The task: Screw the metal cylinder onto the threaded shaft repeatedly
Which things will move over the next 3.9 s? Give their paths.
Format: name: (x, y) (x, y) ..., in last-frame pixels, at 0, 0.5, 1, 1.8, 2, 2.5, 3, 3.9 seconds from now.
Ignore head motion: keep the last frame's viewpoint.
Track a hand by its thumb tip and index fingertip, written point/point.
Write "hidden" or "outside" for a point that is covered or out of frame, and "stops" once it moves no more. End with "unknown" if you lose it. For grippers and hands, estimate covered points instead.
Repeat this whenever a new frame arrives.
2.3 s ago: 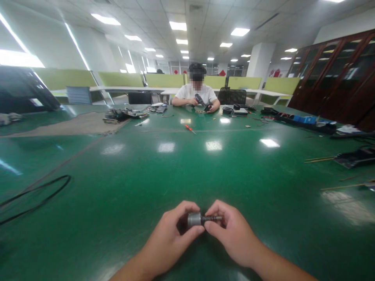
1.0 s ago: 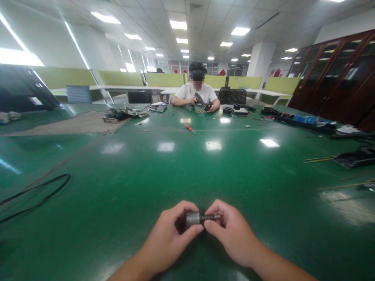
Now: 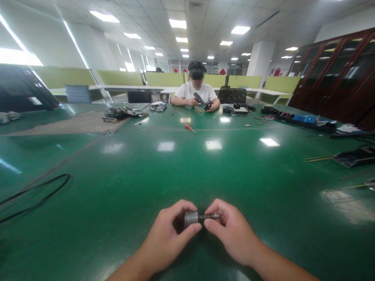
metal cylinder with threaded shaft: (198, 218) (197, 218) (196, 215) (193, 213) (193, 213) (193, 212) (192, 211) (191, 210)
left hand: (199, 224)/(198, 217) (198, 223)/(196, 217) (197, 221)/(195, 215) (195, 218)/(193, 212) (196, 217)/(193, 211) (194, 216)/(192, 210) (193, 213)/(190, 208) (192, 212)/(189, 207)
right hand: (206, 223)/(207, 221) (206, 223)/(207, 220) (205, 220)/(207, 218) (207, 217)/(209, 217) stops

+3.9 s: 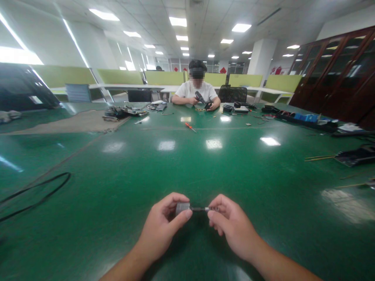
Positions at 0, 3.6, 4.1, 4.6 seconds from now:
metal cylinder with threaded shaft: (190, 208) hidden hidden (164, 214)
right hand: (207, 213)/(210, 213) (195, 239)/(192, 229) (216, 200)/(217, 224) (216, 206)/(215, 197)

